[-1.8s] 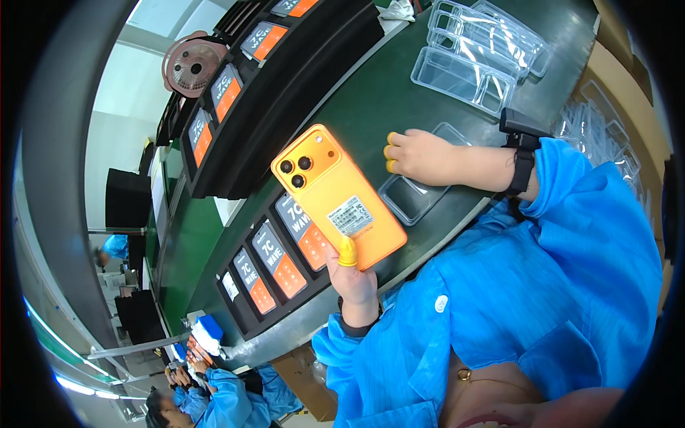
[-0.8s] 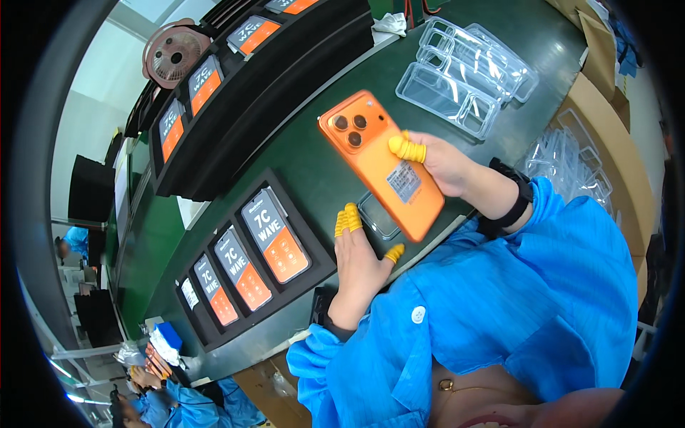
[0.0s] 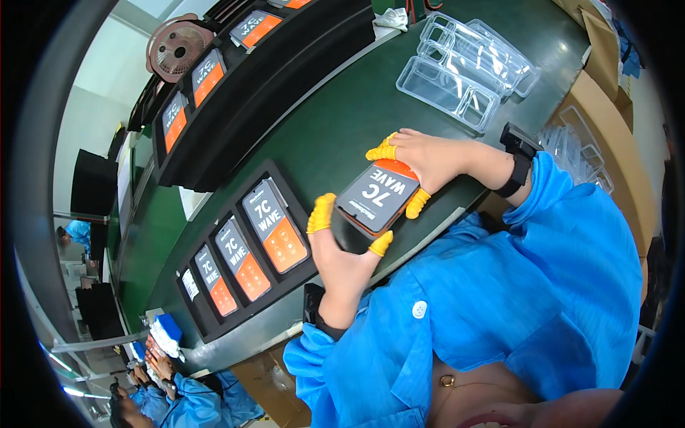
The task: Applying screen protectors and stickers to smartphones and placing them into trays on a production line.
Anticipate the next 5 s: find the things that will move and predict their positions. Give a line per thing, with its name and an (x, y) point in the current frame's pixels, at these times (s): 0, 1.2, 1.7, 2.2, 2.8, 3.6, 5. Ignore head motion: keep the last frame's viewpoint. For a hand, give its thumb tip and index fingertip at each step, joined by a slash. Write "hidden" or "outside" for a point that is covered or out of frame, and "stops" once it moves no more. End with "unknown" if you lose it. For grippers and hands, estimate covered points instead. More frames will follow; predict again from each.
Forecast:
orange smartphone with 7C WAVE screen film: (378, 196) (368, 179) (370, 182) (369, 174) (367, 169) (371, 159) (306, 221)
clear phone case: (372, 203) (367, 184) (369, 186) (366, 179) (364, 173) (367, 162) (315, 210)
left hand: (383, 234)/(327, 198) (319, 181)/(329, 180) (326, 182)/(330, 183) (326, 170)/(329, 174) (330, 166)/(330, 168) (400, 208)/(394, 193) (383, 232)/(372, 217)
right hand: (414, 213)/(374, 155) (368, 178)/(368, 179) (368, 184)/(368, 182) (367, 180)/(370, 173) (367, 181)/(371, 166) (373, 168)/(368, 158) (368, 212)/(365, 186)

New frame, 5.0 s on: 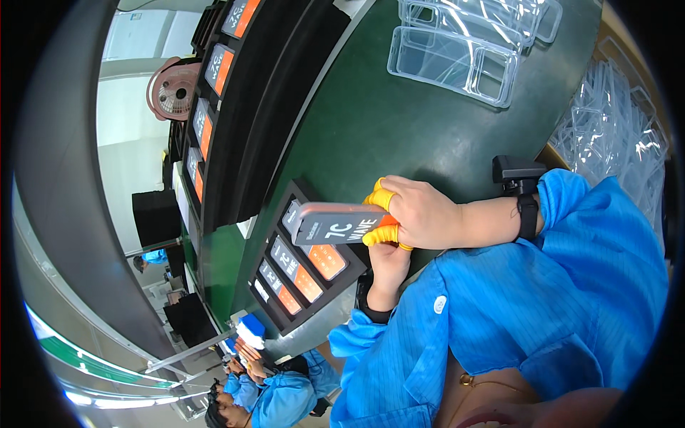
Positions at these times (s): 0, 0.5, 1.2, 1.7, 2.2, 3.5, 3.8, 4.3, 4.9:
orange smartphone with 7C WAVE screen film: (345, 225) (381, 178) (357, 203) (275, 296) (271, 301) (173, 198) (172, 210) stops
clear phone case: (345, 220) (381, 178) (357, 203) (275, 296) (271, 301) (173, 198) (172, 210) stops
black foam tray of phones: (303, 262) (303, 262) (303, 262) (303, 262) (305, 253) (198, 105) (186, 125) stops
left hand: (413, 232)/(402, 217) (421, 216)/(404, 203) (396, 232)/(381, 216) (274, 321)/(273, 312) (273, 320)/(275, 325) (206, 216)/(200, 222) (315, 196)/(291, 187) (374, 191)/(349, 168) (382, 193)/(373, 180)
right hand: (386, 226)/(377, 202) (386, 206)/(391, 176) (378, 195)/(378, 167) (397, 166)/(402, 156) (370, 245)/(363, 205) outside (335, 139)/(319, 126) (372, 199)/(364, 193) (388, 215)/(390, 216)

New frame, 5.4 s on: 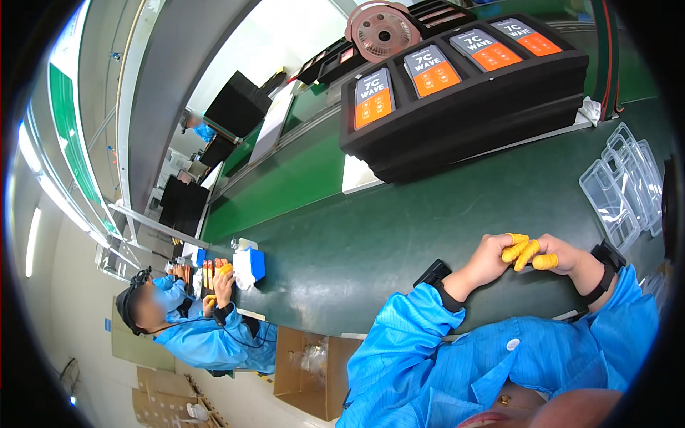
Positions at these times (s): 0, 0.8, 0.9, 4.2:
right hand: (532, 264)/(518, 268) (546, 184)/(551, 175) (547, 184)/(551, 174) (548, 186)/(552, 182)

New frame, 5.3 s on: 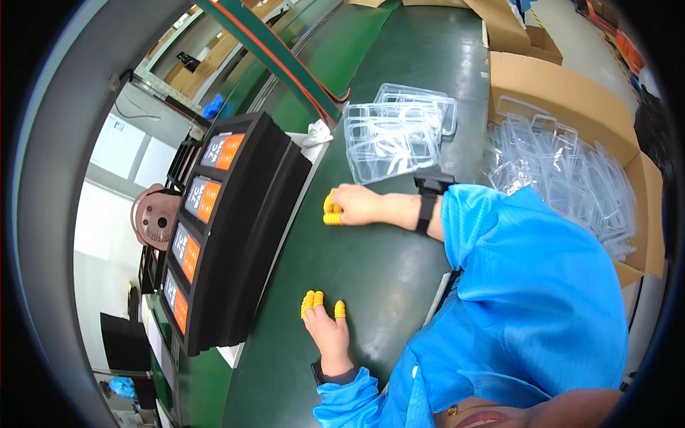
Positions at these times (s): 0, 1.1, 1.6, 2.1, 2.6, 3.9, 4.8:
clear phone case: (393, 157) (384, 183) (325, 159) (377, 168) (393, 183) stops
left hand: (339, 305)/(320, 296) (374, 197)/(362, 158) (319, 161)/(325, 161) (375, 189)/(353, 186) (366, 217)/(344, 208) (450, 248)/(447, 237) (447, 246)/(444, 237)
right hand: (329, 219)/(333, 209) (498, 197)/(500, 183) (468, 214)/(466, 199) (476, 219)/(469, 206) (517, 161)/(520, 138) (528, 143)/(540, 133) (528, 207)/(516, 184)

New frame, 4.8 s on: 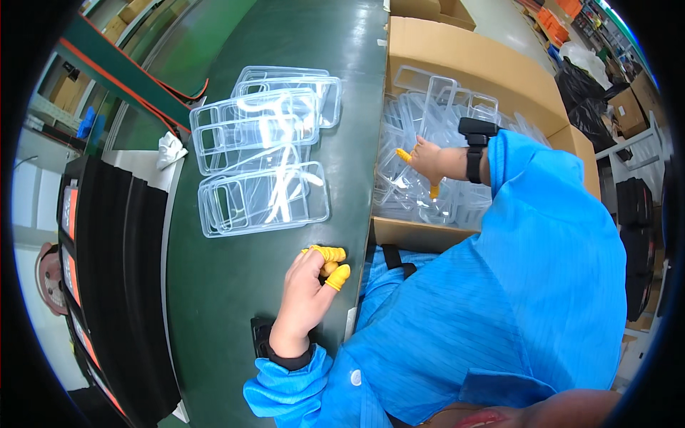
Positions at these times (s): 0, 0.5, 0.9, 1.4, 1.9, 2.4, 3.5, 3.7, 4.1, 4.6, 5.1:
bunch of clear phone cases: hidden hidden (424, 161) (417, 160) (409, 160) (437, 133) (196, 157) (204, 140) (224, 143) (248, 149) (257, 130)
clear phone case: hidden hidden hidden hidden hidden hidden hidden hidden hidden (318, 200) (359, 217)
clear phone case: hidden hidden hidden hidden hidden hidden hidden hidden hidden (217, 189) (236, 214)
left hand: (345, 271)/(339, 259) (341, 268)/(337, 259) (334, 265)/(330, 257) (334, 262)/(330, 256) (329, 260)/(325, 257) (337, 241)/(336, 235) (200, 218)/(195, 209) (201, 205)/(194, 201) (179, 197)/(182, 183) (184, 192)/(165, 195) (338, 221)/(314, 189)
right hand: (436, 187)/(419, 161) (454, 192)/(429, 153) (452, 181)/(449, 149) (440, 184)/(441, 154) (419, 179)/(423, 152) (459, 154)/(451, 112) (223, 139)/(216, 114) (238, 133)/(228, 114) (245, 104)/(234, 89) (273, 64)/(270, 51) (258, 86)/(239, 78)

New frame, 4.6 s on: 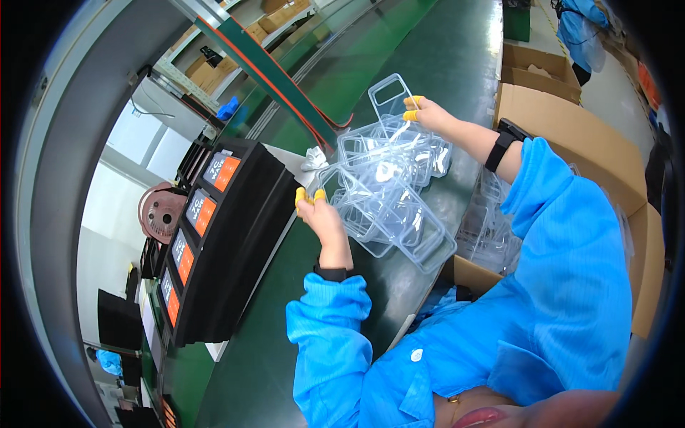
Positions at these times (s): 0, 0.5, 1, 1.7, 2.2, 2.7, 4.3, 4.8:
bunch of clear phone cases: (377, 177) (387, 164) (385, 168) (386, 175) stops
clear phone case: (417, 230) (445, 253) (429, 259) (437, 260) (440, 255) (451, 159) (391, 121) (423, 124)
clear phone case: (345, 198) (355, 219) (350, 221) (354, 224) (356, 224) (368, 216) (346, 219) (341, 231)
left hand: (319, 192)/(302, 189) (427, 248)/(416, 218) (415, 250)/(398, 217) (419, 250)/(402, 215) (421, 242)/(402, 211) (381, 229)/(349, 211) (327, 227)/(318, 218) (304, 239)/(314, 232)
right hand: (404, 116)/(403, 104) (391, 132)/(378, 121) (378, 142)/(378, 126) (458, 201)/(470, 179) (442, 266)/(444, 258) (458, 181)/(458, 160) (394, 113)/(403, 115) (431, 114)/(434, 113)

